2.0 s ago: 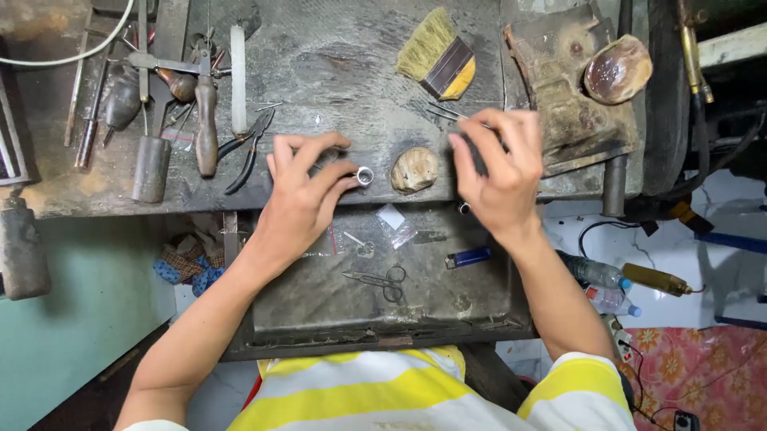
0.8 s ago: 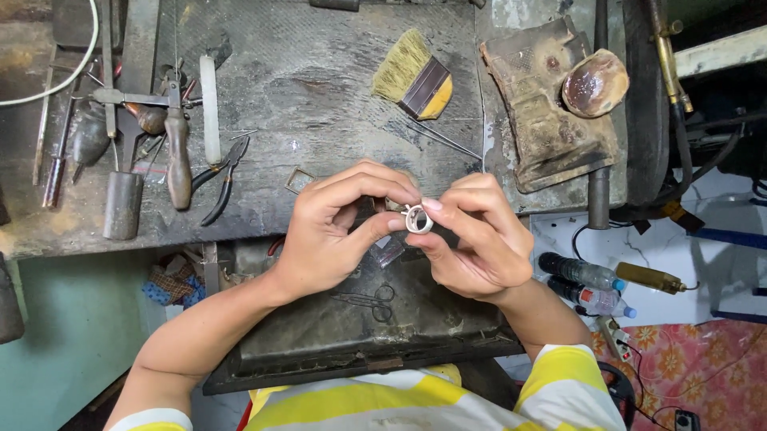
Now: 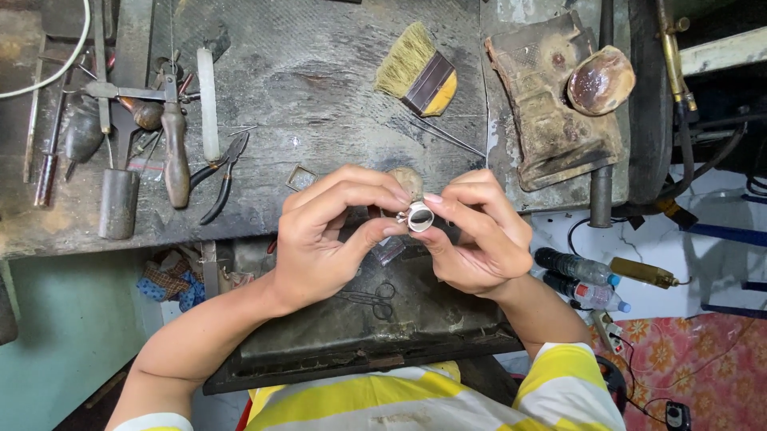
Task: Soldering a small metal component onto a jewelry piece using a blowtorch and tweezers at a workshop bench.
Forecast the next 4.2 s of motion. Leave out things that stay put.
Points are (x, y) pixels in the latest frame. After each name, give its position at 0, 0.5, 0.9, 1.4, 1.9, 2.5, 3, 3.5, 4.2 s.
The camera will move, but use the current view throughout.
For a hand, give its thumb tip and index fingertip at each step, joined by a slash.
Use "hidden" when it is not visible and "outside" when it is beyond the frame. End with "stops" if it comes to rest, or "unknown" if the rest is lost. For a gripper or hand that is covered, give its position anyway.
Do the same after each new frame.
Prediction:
slim silver ring with prongs: (418, 218) (413, 217) (415, 218) (413, 219) (409, 221) (414, 218) (414, 217) (373, 157) (325, 101)
left hand: (408, 220)/(405, 206) (408, 223)/(406, 209) (400, 227)/(406, 213) (405, 230)/(401, 200) (409, 235)/(400, 200) (405, 224)/(394, 190) (404, 217)/(408, 207) (380, 167)/(370, 154) (335, 110)/(327, 111)
right hand: (420, 221)/(428, 197) (416, 222)/(420, 198) (414, 233)/(421, 199) (411, 224)/(416, 197) (407, 225)/(409, 200) (420, 221)/(428, 202) (421, 221)/(426, 212) (430, 177)/(433, 162) (447, 147)/(452, 128)

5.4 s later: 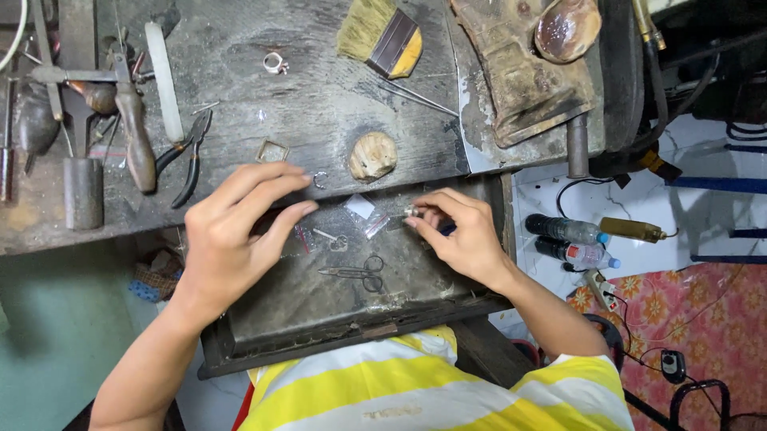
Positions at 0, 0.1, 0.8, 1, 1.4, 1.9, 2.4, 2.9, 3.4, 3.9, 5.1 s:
wide silver ring with prongs: (411, 212) (408, 210) (378, 159) (377, 161) (356, 154) (386, 200) (344, 169) (338, 171) (338, 171) (341, 168) (346, 175)
left hand: (316, 200)/(307, 184) (331, 201)/(320, 178) (372, 171)/(376, 146) (370, 173)/(374, 151) (356, 166)/(348, 134) (386, 211)/(390, 204) (345, 176)/(343, 176) (337, 178)/(337, 178) (340, 176)/(342, 175) (335, 171)/(340, 171) (341, 177)/(344, 159)
right hand: (411, 220)/(413, 202) (406, 222)/(408, 200) (377, 171)/(385, 147) (382, 180)/(397, 128) (432, 202)/(432, 196) (405, 216)/(401, 212) (362, 172)/(353, 170) (354, 168)/(349, 173) (354, 162)/(349, 170) (358, 168)/(351, 169) (358, 164)/(350, 161)

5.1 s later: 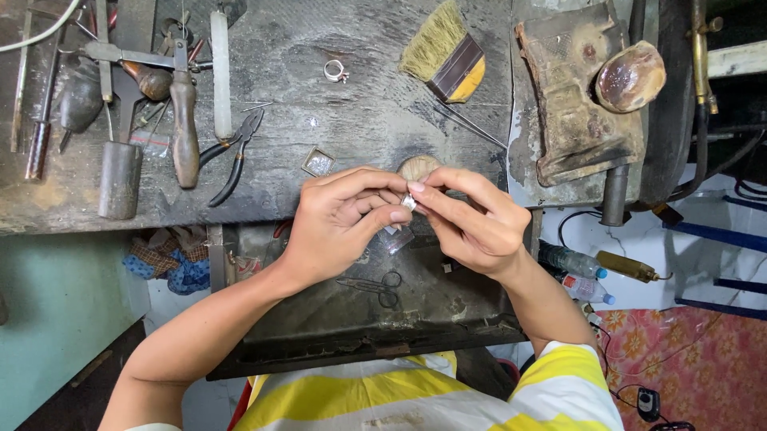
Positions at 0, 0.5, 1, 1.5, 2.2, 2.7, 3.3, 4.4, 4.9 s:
wide silver ring with prongs: (409, 202) (406, 194) (403, 163) (413, 126) (406, 122) (411, 135) (417, 141) (408, 140) (404, 154)
left hand: (403, 203)/(409, 186) (402, 202)/(404, 177) (400, 177)/(399, 146) (417, 163)/(404, 116) (410, 166)/(393, 113) (395, 138)/(398, 126) (404, 147)/(413, 127) (392, 141)/(404, 128) (406, 170)/(403, 133)
right hand: (423, 193)/(417, 190) (410, 189)/(409, 178) (425, 175)/(428, 146) (430, 147)/(430, 115) (431, 139)/(434, 109) (424, 143)/(421, 130) (419, 145)/(438, 150) (452, 129)/(461, 180) (472, 125)/(471, 117)

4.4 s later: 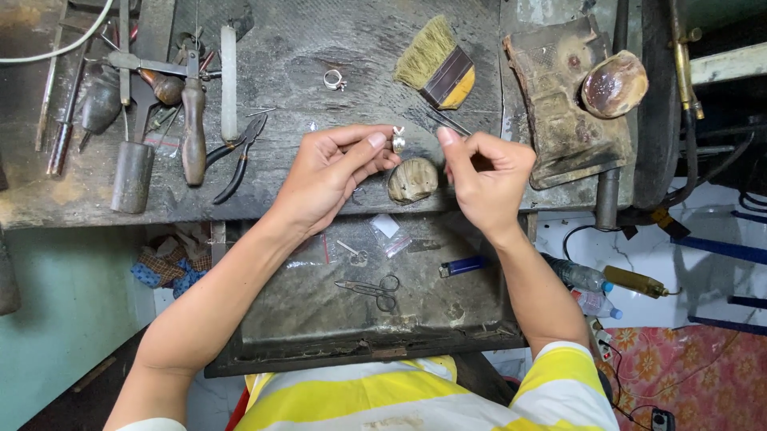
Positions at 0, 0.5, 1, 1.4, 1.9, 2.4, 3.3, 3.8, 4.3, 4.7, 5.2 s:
wide silver ring with prongs: (398, 140) (393, 151) (342, 172) (306, 181) (290, 177) (289, 175) (283, 168) (287, 168) (304, 174) stops
metal tweezers: (451, 123) (454, 125) (439, 167) (368, 211) (350, 215) (347, 214) (335, 174) (341, 195) (336, 201) stops
left hand: (383, 140)/(394, 129) (395, 166)/(392, 132) (344, 183)/(340, 156) (304, 191)/(294, 162) (291, 187)/(283, 164) (291, 186)/(281, 160) (272, 174)/(274, 161) (273, 168)/(283, 157) (292, 174)/(304, 161) stops
right hand: (439, 129)/(449, 177) (461, 128)/(460, 121) (447, 177)/(448, 170) (376, 215)/(378, 212) (355, 215)/(354, 214) (354, 214)/(351, 214) (336, 172)/(336, 174) (345, 192)/(341, 195) (342, 199)/(340, 201) stops

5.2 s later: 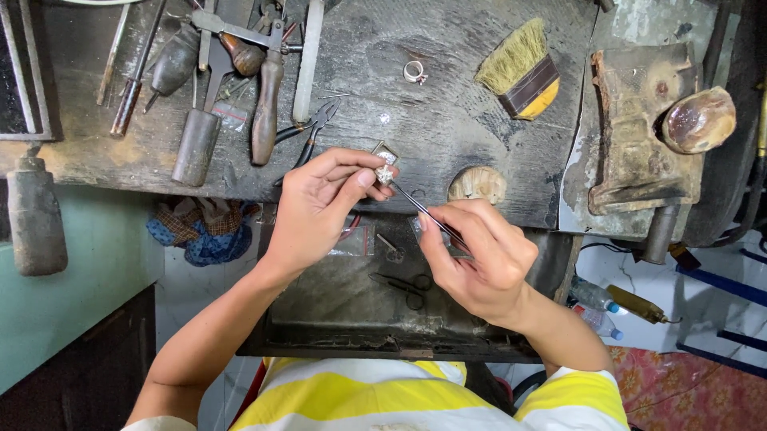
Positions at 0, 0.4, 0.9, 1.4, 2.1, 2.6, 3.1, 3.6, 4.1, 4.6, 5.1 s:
wide silver ring with prongs: (385, 175) (386, 175) (385, 176) (386, 177) (384, 178) (384, 179) (419, 184) (483, 172) (489, 167) (482, 166) (482, 168)
metal tweezers: (425, 212) (427, 213) (426, 213) (426, 215) (426, 216) (474, 141) (465, 128) stops
left hand: (370, 173)/(382, 161) (372, 174)/(384, 162) (371, 174)/(384, 162) (372, 174)/(384, 164) (373, 176)/(385, 165) (369, 174)/(382, 161) (403, 184)/(417, 168) (473, 181)/(480, 155) (484, 183)/(478, 130) (479, 179)/(478, 141) (476, 178)/(476, 147)
right hand: (429, 210)/(427, 215) (427, 209)/(426, 214) (425, 210)/(425, 215) (426, 213)/(426, 221) (427, 211)/(427, 218) (460, 137)/(455, 133) (448, 199)/(450, 191) (505, 180)/(513, 155) (498, 179)/(495, 165) (493, 178)/(491, 162) (492, 178)/(491, 161)

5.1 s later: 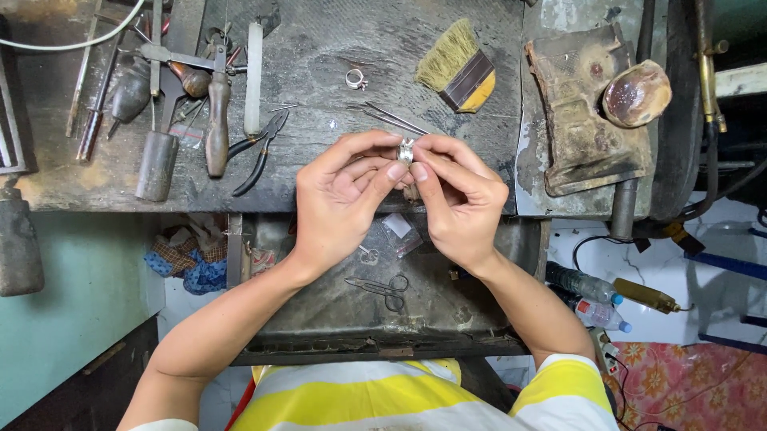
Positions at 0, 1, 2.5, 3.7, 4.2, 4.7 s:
wide silver ring with prongs: (406, 152) (407, 159) (414, 169) (408, 163) (400, 161) (411, 161)
left hand: (400, 162)/(396, 133) (398, 169)/(389, 133) (397, 169)/(409, 155) (405, 176)/(394, 162) (403, 176)/(388, 139) (409, 183)/(404, 148)
right hand: (420, 161)/(415, 146) (421, 164)/(419, 149) (409, 175)/(423, 181) (416, 161)/(417, 156) (415, 163)/(409, 152) (409, 172)/(418, 164)

